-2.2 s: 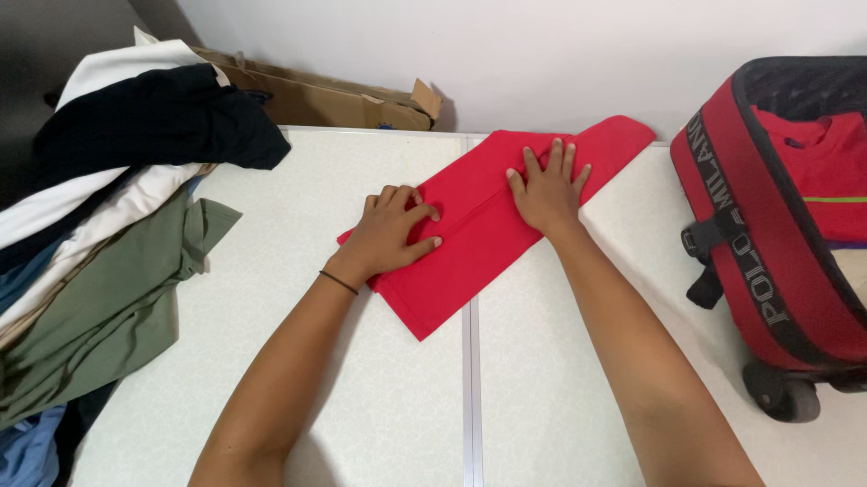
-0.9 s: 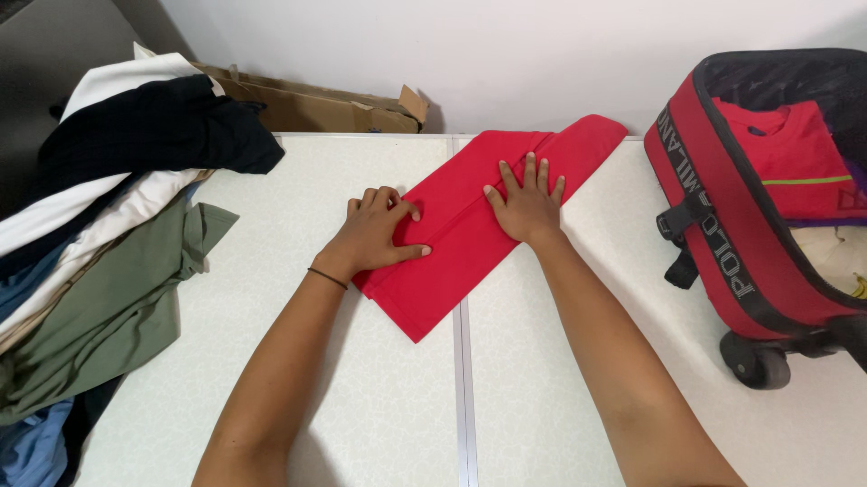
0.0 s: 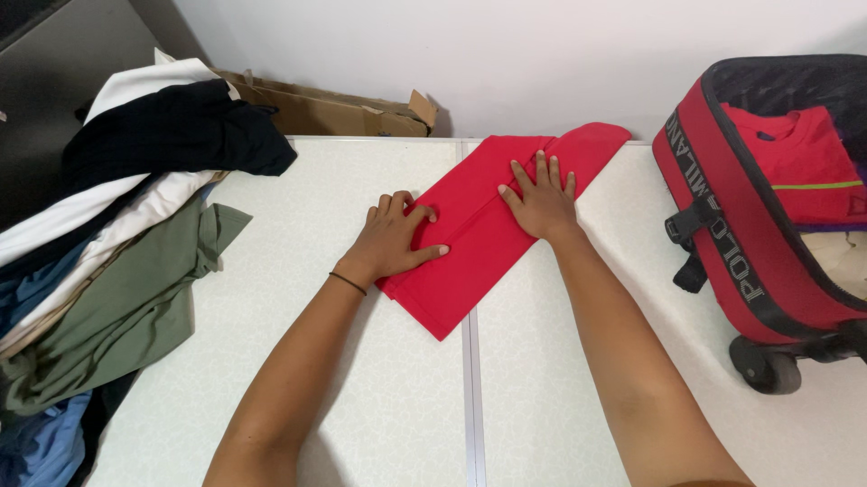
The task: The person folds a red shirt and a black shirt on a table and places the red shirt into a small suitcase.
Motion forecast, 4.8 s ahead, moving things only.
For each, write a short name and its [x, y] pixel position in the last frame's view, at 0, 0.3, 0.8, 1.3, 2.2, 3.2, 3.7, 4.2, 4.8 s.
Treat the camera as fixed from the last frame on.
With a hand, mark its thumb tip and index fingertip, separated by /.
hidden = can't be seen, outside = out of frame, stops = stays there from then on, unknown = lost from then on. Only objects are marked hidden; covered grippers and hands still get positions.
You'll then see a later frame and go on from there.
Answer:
red Spider-Man shirt: [484, 221] [482, 221] [493, 220] [495, 217] [485, 222] [451, 231] [450, 223] [463, 214] [465, 212]
left hand: [448, 256]/[431, 222] [447, 259]/[431, 223] [428, 254]/[418, 218] [355, 245]/[342, 232] [372, 230]/[357, 221] [318, 236]/[317, 223] [373, 175]/[381, 180] [413, 200]/[415, 192] [427, 184]/[420, 187]
right hand: [499, 187]/[514, 161] [500, 189]/[515, 163] [499, 198]/[522, 176] [415, 278]/[427, 244] [382, 290]/[397, 250] [364, 325]/[357, 322] [445, 222]/[426, 223] [472, 230]/[462, 224] [478, 235]/[479, 233]

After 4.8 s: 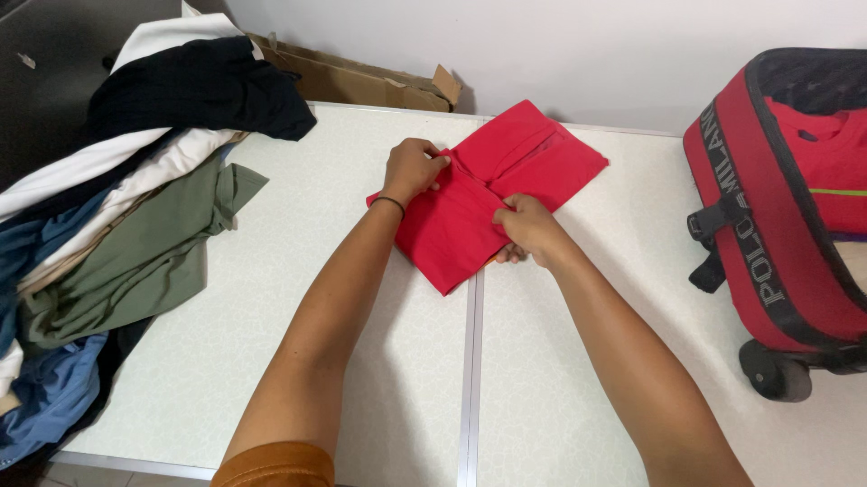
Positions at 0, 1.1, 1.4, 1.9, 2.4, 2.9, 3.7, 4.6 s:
left hand: [447, 159]/[440, 161] [432, 165]/[415, 165] [432, 181]/[415, 173] [465, 225]/[457, 192] [469, 231]/[453, 191] [473, 236]/[453, 192] [467, 240]/[447, 196] [450, 222]/[429, 225]
right hand: [496, 216]/[497, 214] [460, 230]/[479, 198] [499, 213]/[498, 179] [487, 217]/[494, 194] [507, 224]/[522, 190] [488, 227]/[501, 194] [514, 230]/[530, 193] [524, 239]/[528, 210]

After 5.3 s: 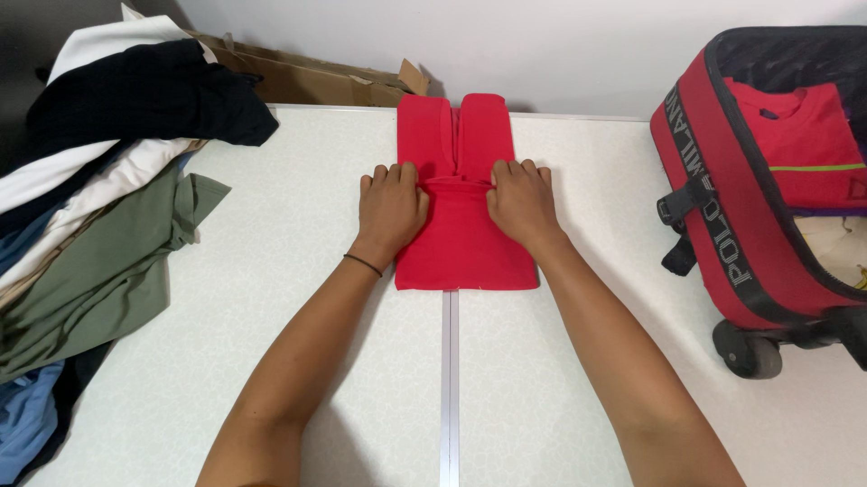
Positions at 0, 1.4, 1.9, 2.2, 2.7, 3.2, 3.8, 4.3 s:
left hand: [418, 192]/[411, 182] [438, 221]/[427, 193] [439, 241]/[412, 199] [439, 242]/[413, 201] [440, 242]/[413, 200] [448, 251]/[427, 208] [400, 235]/[413, 215] [396, 260]/[410, 239]
right hand: [496, 191]/[498, 189] [467, 202]/[466, 185] [470, 207]/[471, 186] [458, 220]/[463, 200] [484, 240]/[499, 203] [472, 244]/[477, 210] [523, 237]/[495, 214] [521, 250]/[496, 225]

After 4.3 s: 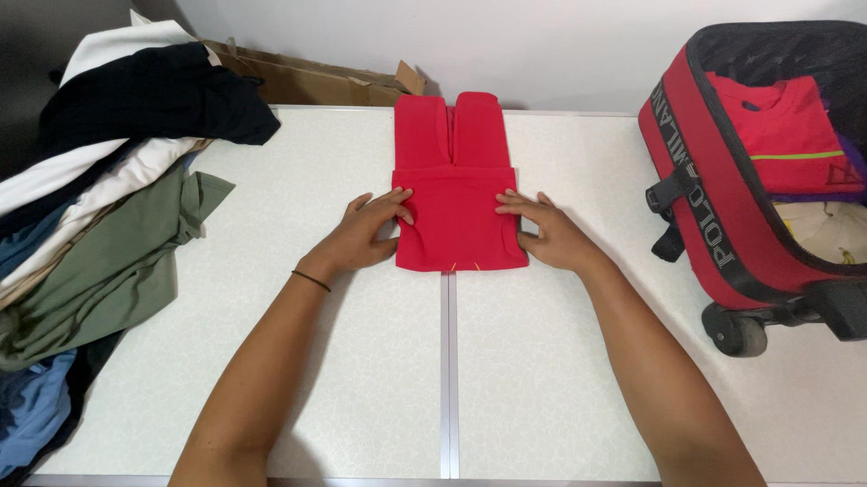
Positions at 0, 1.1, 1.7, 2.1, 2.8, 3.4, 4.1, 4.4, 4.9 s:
red Spider-Man shirt: [455, 185] [455, 190] [461, 196] [462, 200] stops
left hand: [398, 247]/[412, 226] [403, 236]/[408, 222] [396, 168]/[406, 191] [411, 172]/[402, 177] [417, 176]/[406, 173] [445, 179]/[440, 152] [443, 176]/[429, 151] stops
right hand: [518, 237]/[494, 214] [509, 236]/[497, 219] [522, 184]/[516, 188] [516, 186]/[520, 183] [514, 190]/[522, 191] [479, 172]/[481, 151] [485, 174]/[513, 151] [480, 175]/[500, 155] [483, 202]/[499, 177]

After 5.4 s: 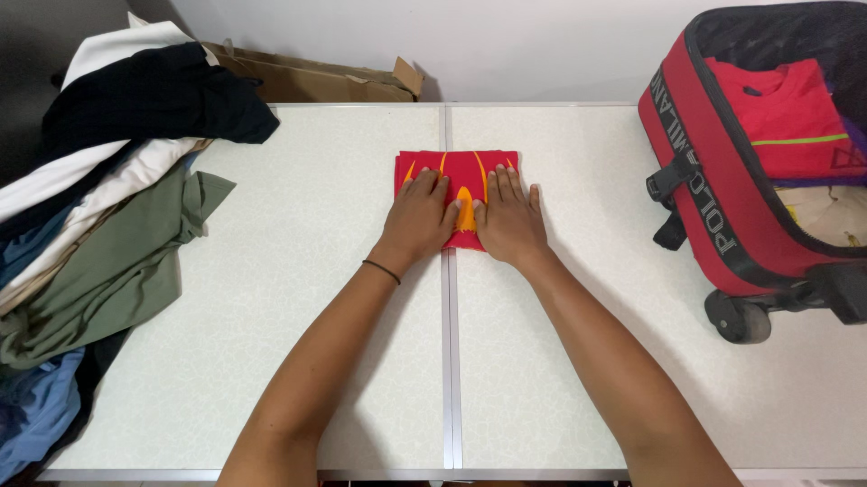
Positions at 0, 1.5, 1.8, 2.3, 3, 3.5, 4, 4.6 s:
red Spider-Man shirt: [459, 200] [460, 197] [460, 197] [457, 195] [459, 201] [457, 202] [459, 199] [478, 166]
left hand: [458, 203]/[443, 179] [451, 173]/[424, 145] [438, 168]/[407, 145] [447, 176]/[441, 151] [449, 202]/[431, 175] [458, 235]/[433, 184] [446, 233]/[411, 180] [389, 181]/[384, 165]
right hand: [479, 202]/[495, 172] [472, 175]/[494, 146] [481, 171]/[511, 143] [466, 177]/[475, 148] [474, 199]/[493, 173] [476, 214]/[491, 183] [481, 207]/[495, 174] [413, 214]/[443, 188]

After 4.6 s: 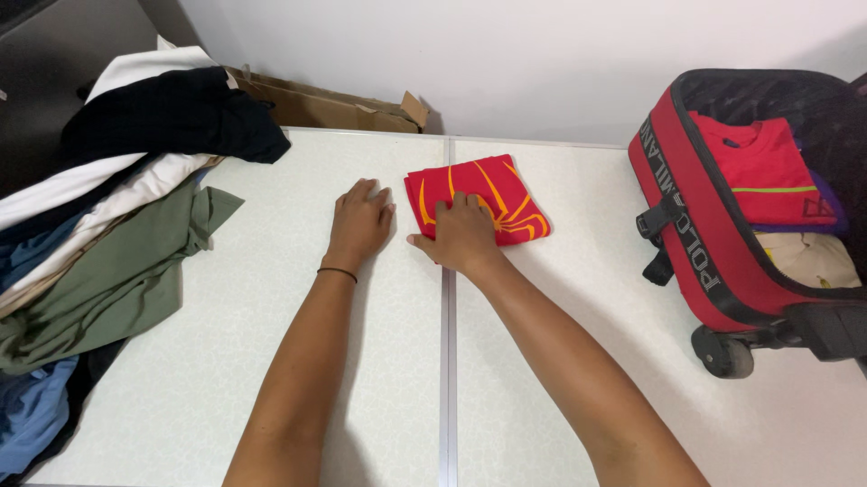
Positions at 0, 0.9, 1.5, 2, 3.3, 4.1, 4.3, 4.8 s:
red Spider-Man shirt: [478, 198] [506, 178] [456, 186] [456, 235] [460, 238] stops
left hand: [390, 207]/[386, 191] [396, 214]/[401, 200] [396, 178]/[403, 170] [410, 211]/[396, 195] [404, 189]/[395, 196] [408, 198]/[391, 183] stops
right hand: [413, 240]/[443, 217] [480, 199]/[455, 176] [514, 186]/[506, 137] [515, 202]/[516, 212] [511, 187]/[507, 181] [514, 196]/[519, 180] [517, 192]/[515, 177] [519, 200]/[530, 185]

